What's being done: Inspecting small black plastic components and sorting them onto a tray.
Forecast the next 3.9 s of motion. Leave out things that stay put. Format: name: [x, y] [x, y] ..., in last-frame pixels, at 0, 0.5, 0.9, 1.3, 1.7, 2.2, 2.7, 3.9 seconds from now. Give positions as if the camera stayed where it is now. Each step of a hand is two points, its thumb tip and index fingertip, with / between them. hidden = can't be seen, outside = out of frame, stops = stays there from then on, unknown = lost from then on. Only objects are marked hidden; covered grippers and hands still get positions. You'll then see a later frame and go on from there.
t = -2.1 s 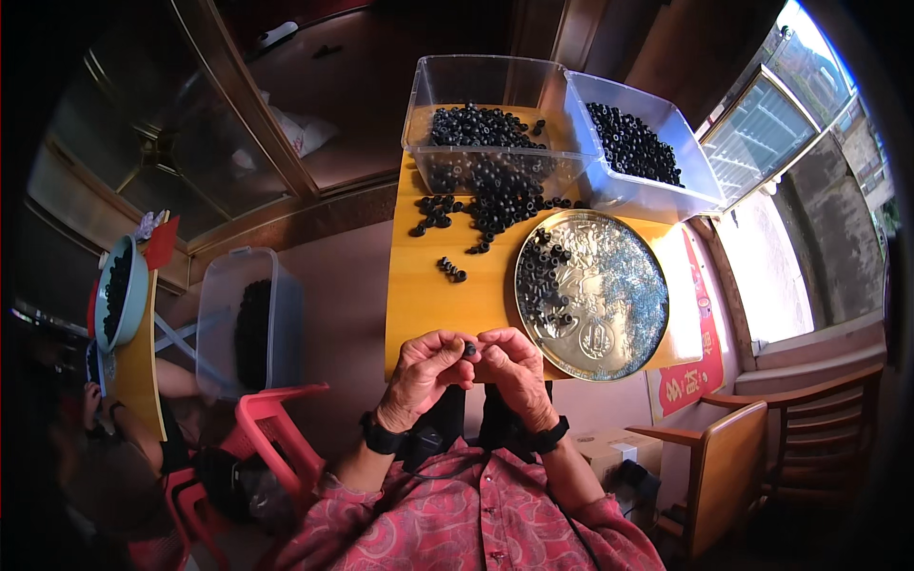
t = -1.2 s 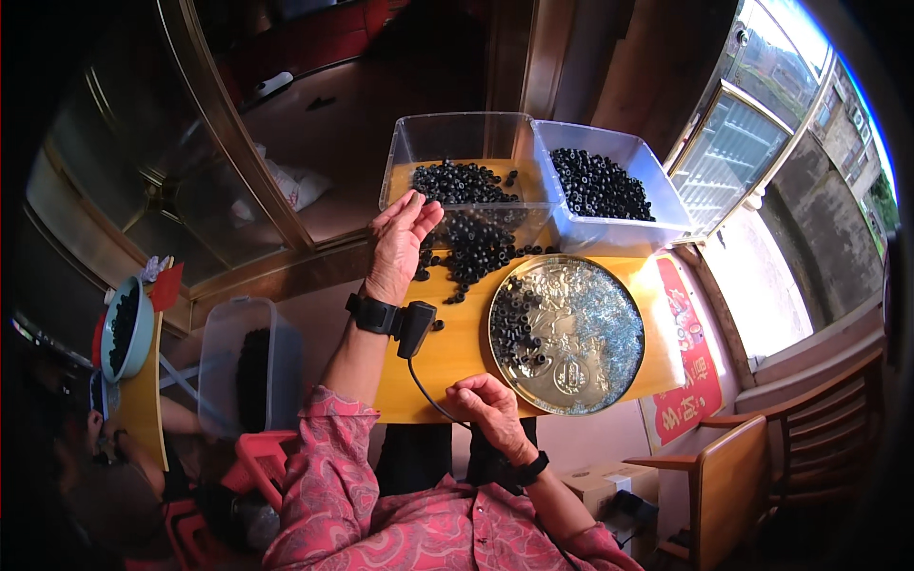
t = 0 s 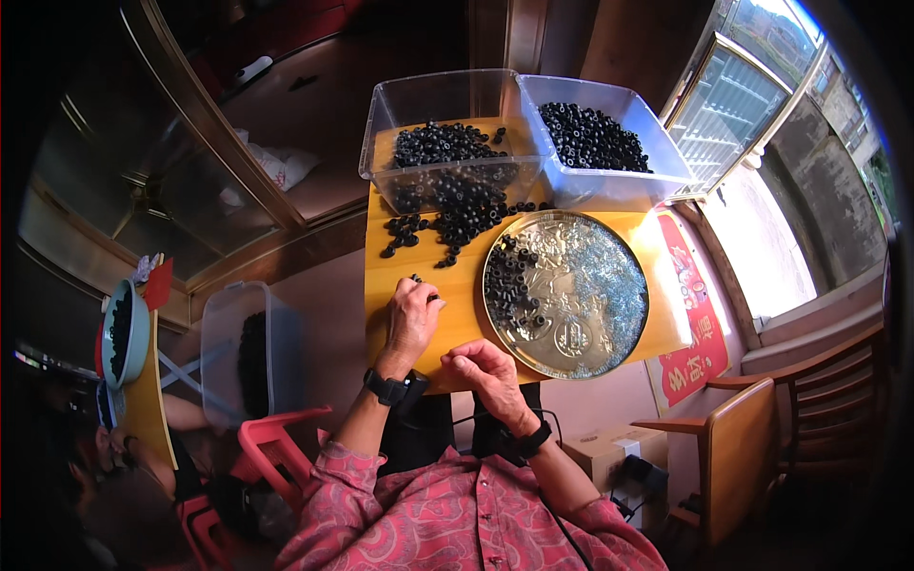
small black plastic ring: [431, 297] [436, 347] [434, 351] stops
left hand: [438, 303]/[434, 292] [429, 346]/[436, 338] stops
right hand: [459, 361]/[454, 355] [497, 373]/[498, 365] [586, 346]/[590, 340] [585, 342]/[590, 341] [548, 349]/[551, 345] [469, 360]/[474, 354] [456, 361]/[458, 353] [494, 365]/[497, 357]

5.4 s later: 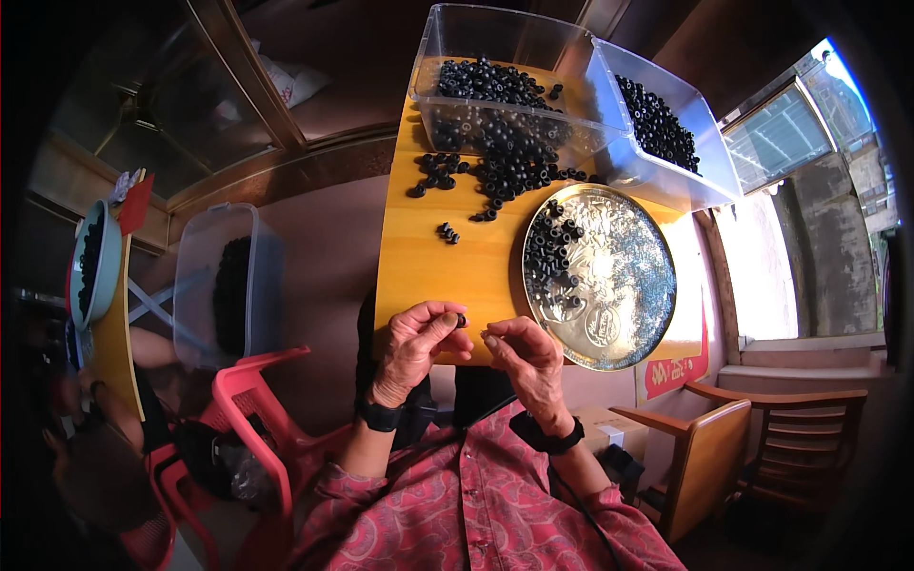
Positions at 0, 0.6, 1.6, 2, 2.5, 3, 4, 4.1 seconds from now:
right hand: [489, 341]/[491, 331] [481, 334]/[484, 318] [473, 327]/[474, 314] [468, 322]/[471, 316] [465, 263]/[469, 238] [473, 268]/[472, 257] [473, 319]/[470, 301] [472, 320]/[470, 302]

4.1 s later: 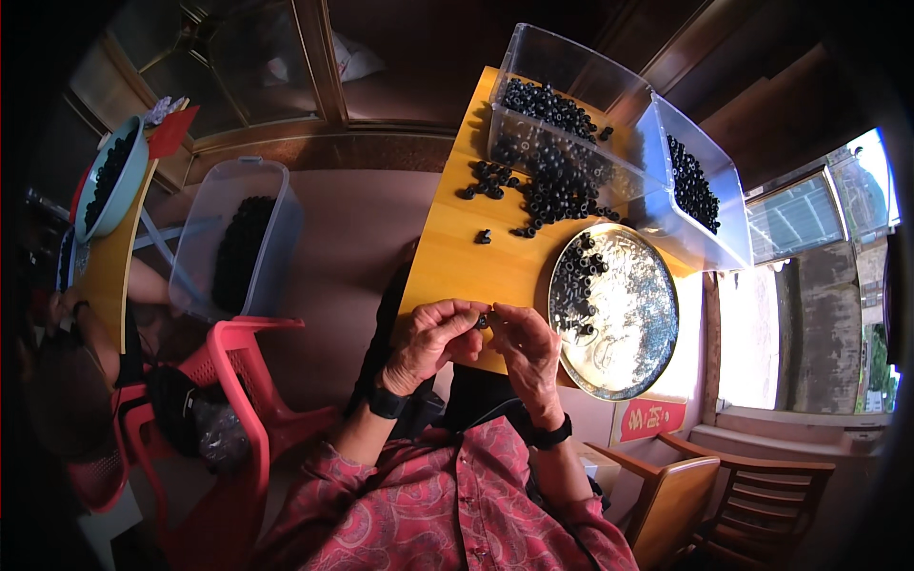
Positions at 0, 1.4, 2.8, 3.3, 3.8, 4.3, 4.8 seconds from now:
small black plastic ring: [483, 321] [479, 346] [482, 352] stops
left hand: [469, 311]/[485, 310] [466, 336]/[481, 332] [474, 345]/[483, 340] [469, 343]/[481, 339] [469, 345]/[482, 339] [470, 347]/[482, 341] [475, 350]/[483, 345]
right hand: [494, 327]/[496, 309] [495, 358]/[497, 348] [492, 362]/[491, 355] [492, 362]/[491, 356] [492, 363]/[492, 359] stops

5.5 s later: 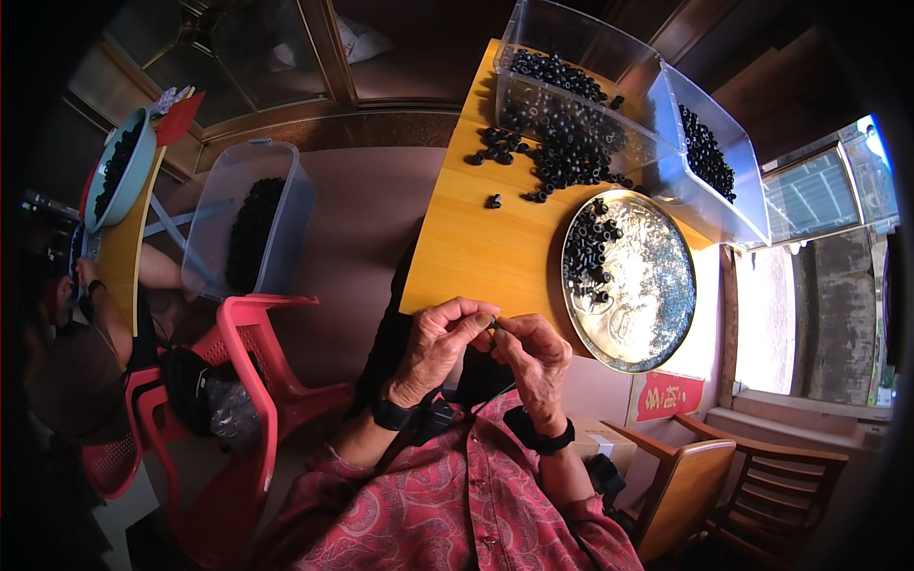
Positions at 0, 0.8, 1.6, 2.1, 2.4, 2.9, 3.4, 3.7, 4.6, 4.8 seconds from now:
small black plastic ring: [493, 325] [477, 342] hidden hidden hidden hidden hidden hidden hidden hidden
left hand: [486, 316]/[494, 314] [475, 327]/[478, 323] [476, 321]/[474, 314] [480, 323]/[482, 314] [482, 326]/[486, 316] [483, 335]/[492, 322] [493, 351]/[497, 337] [493, 359]/[499, 344] [500, 365]/[503, 348] [500, 364]/[509, 350]
right hand: [501, 334]/[502, 330] [485, 342]/[489, 337] [484, 329]/[487, 325] [488, 330]/[489, 326] [492, 329]/[490, 327] [504, 333]/[501, 322] [477, 333]/[459, 320] [485, 342]/[471, 330] [494, 353]/[482, 342] [495, 350]/[482, 339]

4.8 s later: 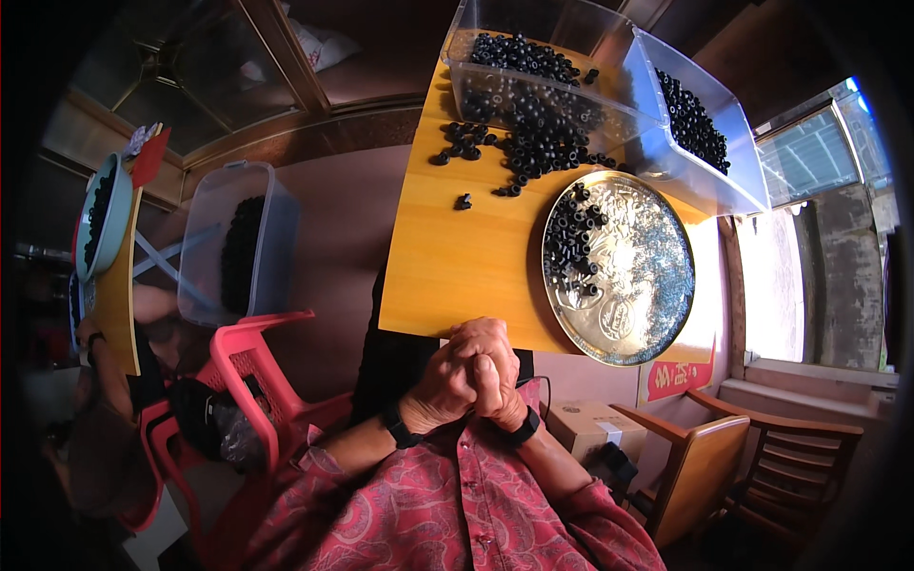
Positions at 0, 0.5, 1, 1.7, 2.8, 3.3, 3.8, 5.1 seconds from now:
left hand: [488, 370]/[495, 356] [484, 362]/[486, 343] [482, 336]/[479, 313] [470, 326]/[474, 313] [473, 331]/[471, 313] [471, 322]/[470, 303] [469, 308]/[472, 295] [455, 397]/[470, 380]
right hand: [477, 360]/[464, 349] [479, 352]/[464, 337] [460, 325]/[449, 322] [499, 310]/[505, 293] [449, 318]/[442, 306] [478, 299]/[478, 273] [482, 311]/[486, 279] [480, 403]/[513, 370]

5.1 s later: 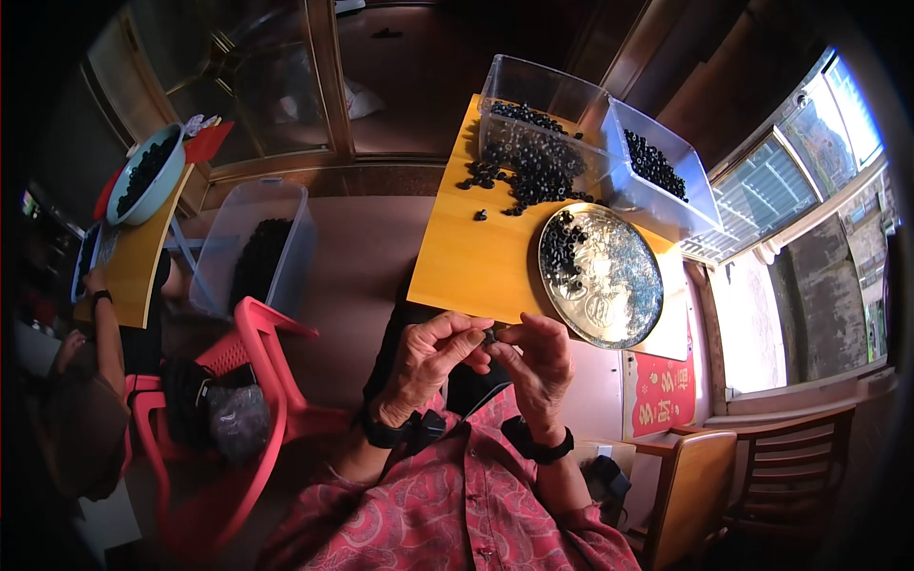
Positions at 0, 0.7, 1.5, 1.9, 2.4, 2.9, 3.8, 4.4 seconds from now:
small black plastic ring: [488, 337] [482, 360] [473, 359] [452, 349] [455, 341] [457, 332] hidden hidden
left hand: [479, 332]/[490, 324] [472, 349]/[481, 344] [467, 346]/[472, 344] [447, 336]/[453, 339] [430, 329]/[428, 319] [453, 342]/[454, 307] [449, 339]/[457, 318] [442, 347]/[446, 325]
right hand: [496, 349]/[523, 317] [486, 373]/[513, 336] [478, 368]/[497, 335] [455, 360]/[473, 318] [437, 358]/[439, 319] [455, 346]/[468, 320] [455, 354]/[471, 319] [442, 365]/[445, 335]

